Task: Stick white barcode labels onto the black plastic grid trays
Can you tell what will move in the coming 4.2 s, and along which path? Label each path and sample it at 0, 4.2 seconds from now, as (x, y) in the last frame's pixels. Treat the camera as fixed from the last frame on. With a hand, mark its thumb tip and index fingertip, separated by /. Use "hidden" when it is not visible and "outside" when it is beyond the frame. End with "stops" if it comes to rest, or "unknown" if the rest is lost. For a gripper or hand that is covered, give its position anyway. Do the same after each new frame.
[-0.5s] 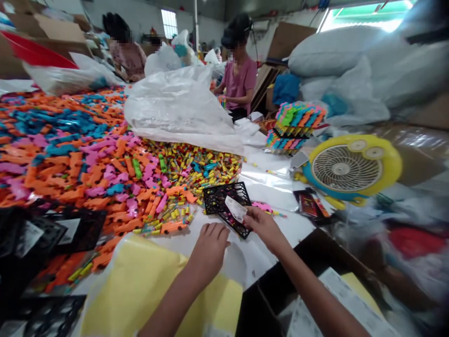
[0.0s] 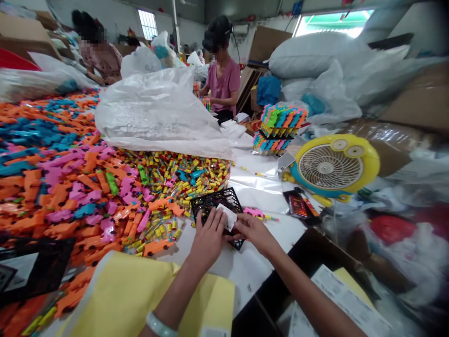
left hand: (231, 234)/(228, 214) outside

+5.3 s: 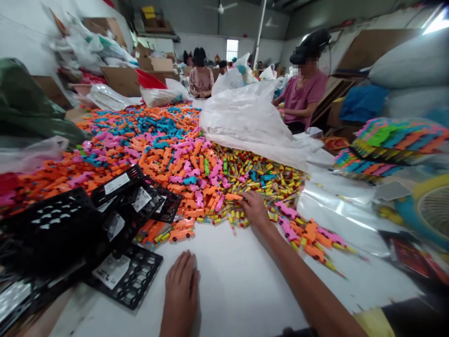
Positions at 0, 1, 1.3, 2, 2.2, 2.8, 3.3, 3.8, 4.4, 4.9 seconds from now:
orange toy car: (234, 198) (196, 257) (198, 276) (196, 277) (197, 281) (204, 288) (218, 291) (283, 254) (270, 260) (266, 262)
yellow pen insert: hidden hidden hidden (216, 260) (212, 266) (214, 285) hidden hidden hidden hidden
left hand: (196, 274)/(195, 257) (193, 271)/(185, 253) (201, 280)/(194, 259) (199, 280)/(202, 272) (198, 283)/(203, 276) (203, 283)/(208, 280) (219, 273)/(220, 290) (208, 289)/(211, 289) (215, 295)/(212, 289) (210, 299)/(207, 295)
right hand: (240, 202)/(235, 196) (201, 261)/(200, 256) (207, 269)/(201, 271) (219, 261)/(212, 258) (213, 270)/(204, 268) (217, 281)/(208, 285) (222, 288)/(228, 276) (288, 254)/(289, 250) (281, 261)/(281, 251) (276, 262)/(279, 257)

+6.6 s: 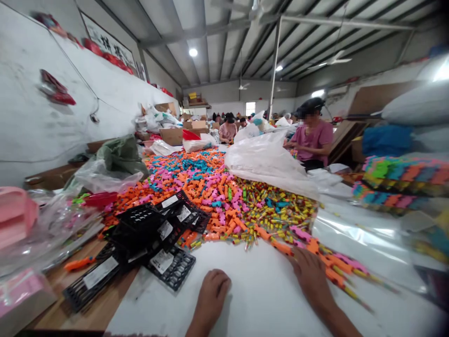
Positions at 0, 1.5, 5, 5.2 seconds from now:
right hand: (294, 262)/(294, 253) (202, 233)/(199, 214) unknown

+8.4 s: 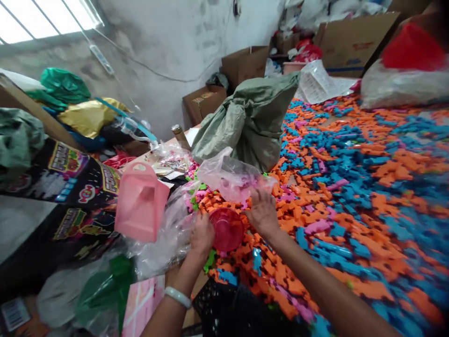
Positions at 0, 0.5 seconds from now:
translucent pinkish plastic bag: (235, 178) (296, 128)
left hand: (208, 222)/(212, 217) (208, 234)/(213, 221)
right hand: (242, 206)/(244, 189) (306, 146)/(303, 143)

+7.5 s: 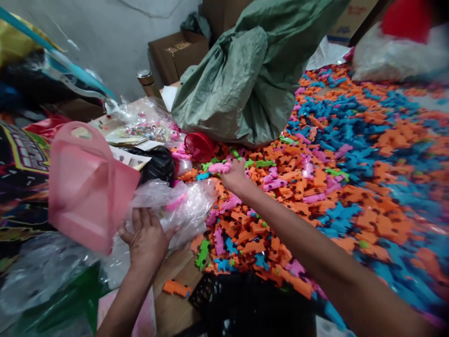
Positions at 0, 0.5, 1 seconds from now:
left hand: (170, 223)/(150, 209) (173, 223)/(156, 211) (159, 212)/(160, 211)
right hand: (204, 176)/(210, 173) (186, 177)/(184, 172) (236, 181)/(234, 181)

